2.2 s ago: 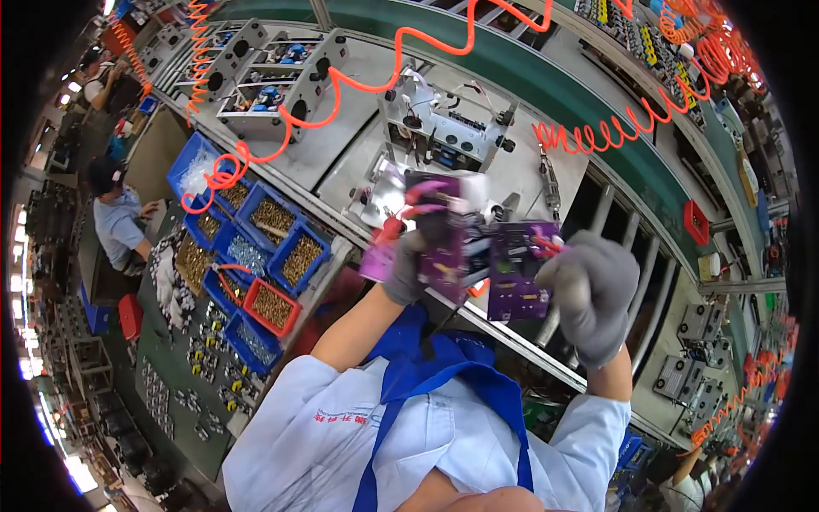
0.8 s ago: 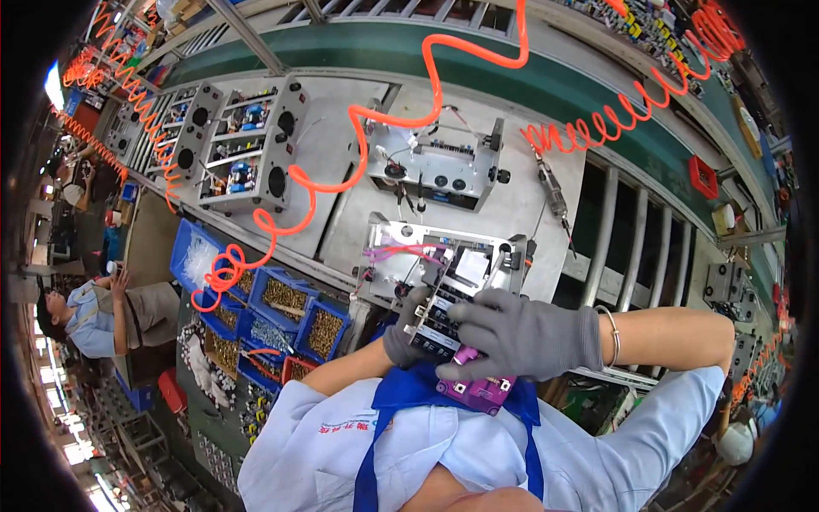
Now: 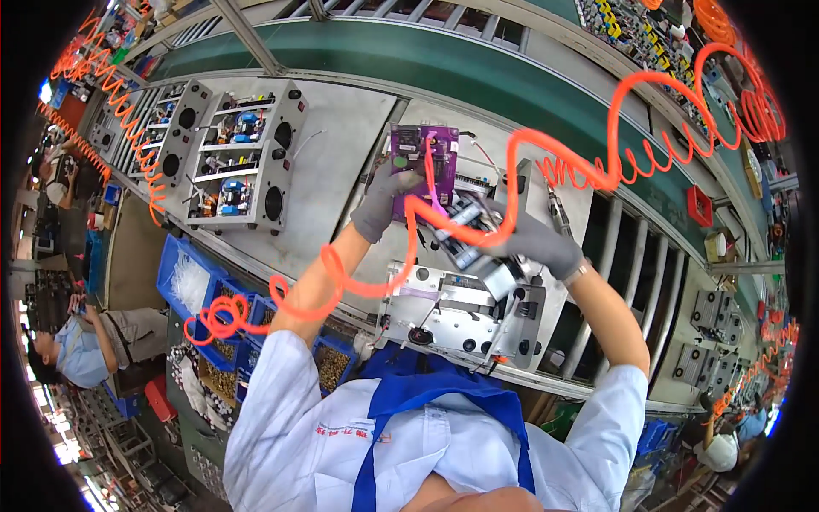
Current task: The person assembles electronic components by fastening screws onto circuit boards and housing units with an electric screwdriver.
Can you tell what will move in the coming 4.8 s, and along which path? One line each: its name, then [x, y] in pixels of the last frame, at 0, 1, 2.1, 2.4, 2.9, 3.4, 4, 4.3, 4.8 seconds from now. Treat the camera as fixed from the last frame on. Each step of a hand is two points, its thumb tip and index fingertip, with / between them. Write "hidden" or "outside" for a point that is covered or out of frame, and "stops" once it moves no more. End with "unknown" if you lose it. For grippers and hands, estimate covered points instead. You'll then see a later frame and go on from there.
purple circuit board with capacitors: [424, 173] [338, 142] [418, 253] [464, 328] [476, 273] [475, 286] [467, 295] [461, 295] [476, 296]
purple circuit board with capacitors: [479, 243] [469, 165] [449, 176] [464, 175] stops
left hand: [413, 173]/[425, 166] [309, 144]/[359, 119] [419, 222]/[434, 216] [465, 306]/[483, 296] [499, 342]/[483, 333] [463, 328]/[458, 311] [416, 291]/[421, 275] [415, 296]/[418, 282] [393, 322]/[379, 285]
right hand: [488, 251]/[472, 217] [468, 186]/[459, 136] [461, 256]/[447, 159] [499, 347]/[457, 280] [489, 306]/[499, 235] [484, 318]/[483, 257] [485, 319]/[479, 265] [483, 316]/[472, 267] [517, 285]/[522, 245]

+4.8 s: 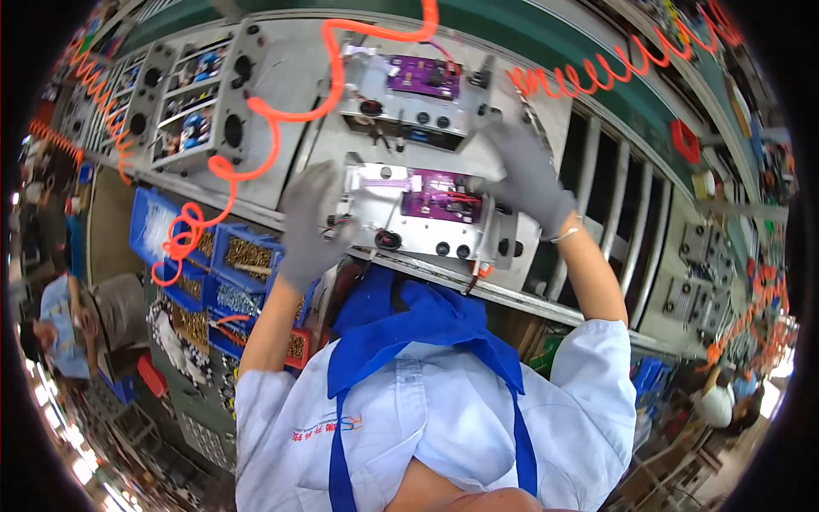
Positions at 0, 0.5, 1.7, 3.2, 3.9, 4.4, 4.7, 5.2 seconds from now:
orange electric screwdriver: [482, 270] [492, 260] [649, 346] [634, 317] [613, 281] [603, 261] [590, 242] [599, 364]
left hand: [351, 219]/[331, 176] [228, 319]/[221, 314] [239, 342]/[244, 335] [463, 209]/[456, 185] [455, 214]/[453, 189] [456, 215]/[451, 207] [460, 214]/[451, 211] [429, 217]/[438, 209]
right hand: [487, 176]/[487, 129] [505, 247]/[502, 232] [686, 364]/[706, 317] [634, 310]/[667, 249] [596, 261]/[620, 198] [575, 243]/[589, 179] [533, 219]/[558, 172] [620, 275]/[630, 205]

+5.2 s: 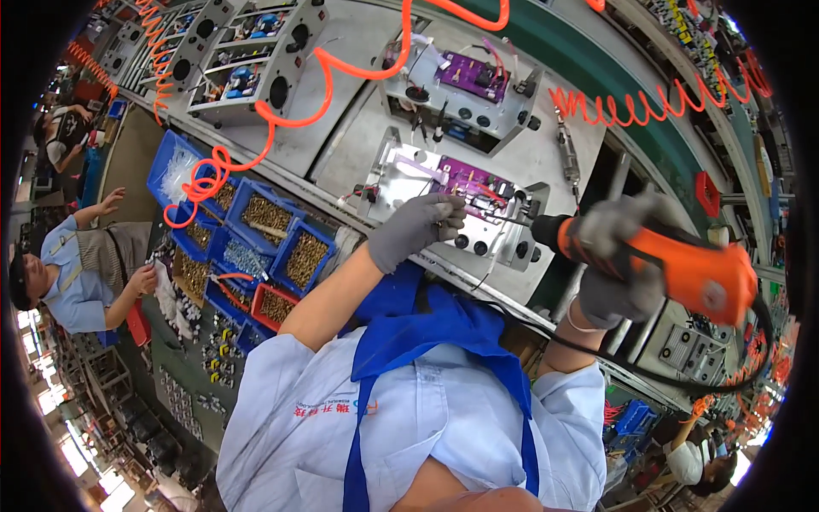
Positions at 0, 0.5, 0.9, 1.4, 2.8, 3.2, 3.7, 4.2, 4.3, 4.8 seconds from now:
orange electric screwdriver: [646, 260] [630, 282] [627, 260] [601, 171] [517, 68] [635, 256] [617, 284] [599, 254] [593, 250] [573, 220]
handful of brass screws: hidden hidden hidden hidden hidden [392, 243] [412, 248] [418, 249] [420, 249] [426, 250]
left hand: [453, 204]/[462, 199] [424, 195]/[440, 203] [425, 193]/[443, 207] [431, 193]/[430, 188] [435, 203]/[438, 202] [392, 222]/[414, 223] [414, 218]/[431, 228] [411, 218]/[428, 223] [407, 216]/[424, 220] [421, 218]/[446, 232]
right hand: [641, 254]/[652, 191] [668, 313]/[692, 238] [662, 287]/[681, 216] [609, 166]/[616, 106] [466, 79]/[456, 43] [667, 302]/[701, 203] [650, 326]/[669, 242] [645, 288]/[657, 195] [644, 286]/[654, 192] [587, 245]/[589, 154]

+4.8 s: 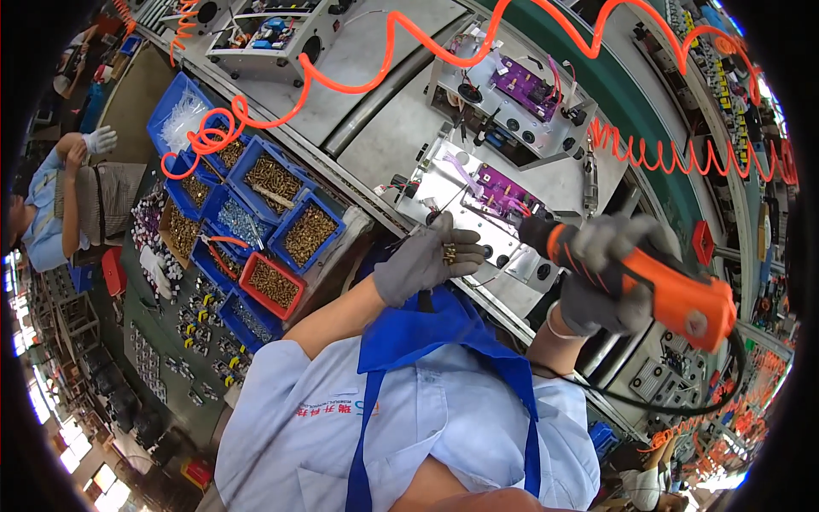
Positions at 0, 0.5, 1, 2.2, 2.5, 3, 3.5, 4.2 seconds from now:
orange electric screwdriver: [633, 275] [608, 233] [578, 178] hidden hidden hidden [664, 354] [673, 253]
handful of brass screws: [449, 252] [426, 266] hidden hidden hidden hidden hidden [449, 247]
left hand: [451, 219]/[472, 238] [439, 242]/[454, 248] [438, 229]/[448, 236] [461, 196]/[468, 214] [481, 190]/[495, 222] [472, 191]/[488, 213] [489, 225]/[497, 230] [457, 225]/[469, 225]
right hand: [641, 301]/[659, 219] [576, 227]/[586, 164] [529, 186]/[531, 135] unknown

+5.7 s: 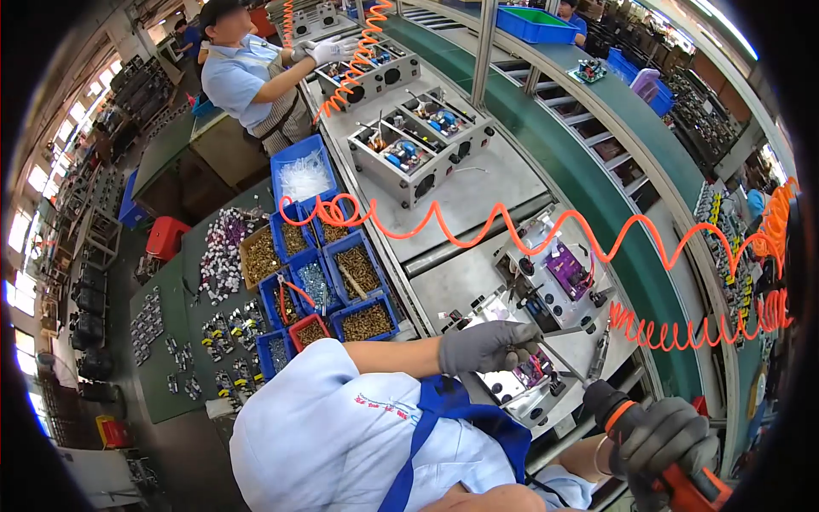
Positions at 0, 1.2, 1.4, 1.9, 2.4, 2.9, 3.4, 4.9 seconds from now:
orange electric screwdriver: [655, 448] [668, 303] [666, 303] [664, 276] [675, 304] [660, 379] [649, 348] [624, 248]
left hand: [533, 325]/[538, 338] [566, 288]/[571, 268] [561, 292]/[572, 273] [557, 289]/[570, 273] [572, 279]/[570, 281] [546, 279]/[549, 291] [522, 271]/[530, 276] [543, 302]/[550, 310]
right hand: outside/[688, 462] [657, 288]/[669, 275] [656, 286]/[665, 274] [641, 259]/[649, 250] [675, 295]/[673, 276] [677, 393]/[682, 358] [660, 372]/[679, 324] [611, 234]/[621, 218]

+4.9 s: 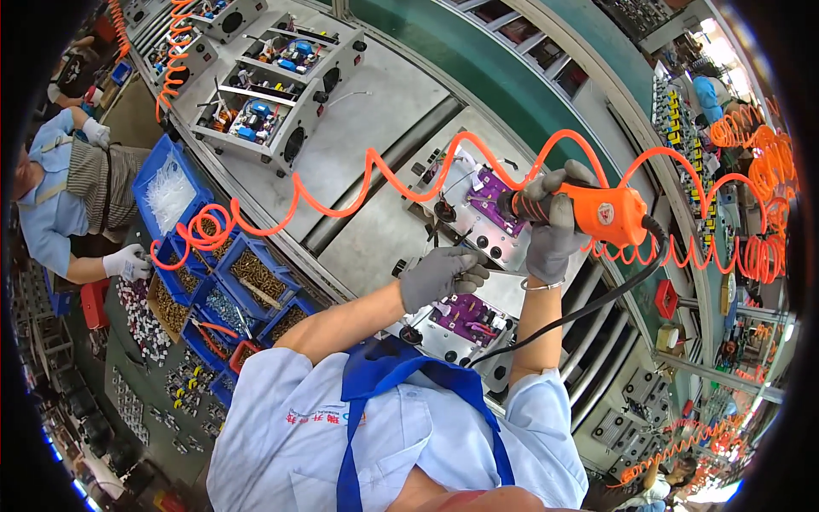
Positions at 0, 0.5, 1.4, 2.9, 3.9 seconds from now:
orange electric screwdriver: [578, 211] [567, 148] [621, 315] [556, 500] outside
left hand: [473, 257]/[484, 259] [473, 258]/[482, 260] [470, 250]/[478, 256] [510, 315]/[506, 331] [500, 322]/[498, 342]
right hand: [558, 195]/[568, 162] [536, 141]/[537, 119] [620, 318]/[630, 271] [556, 498]/[581, 478] outside

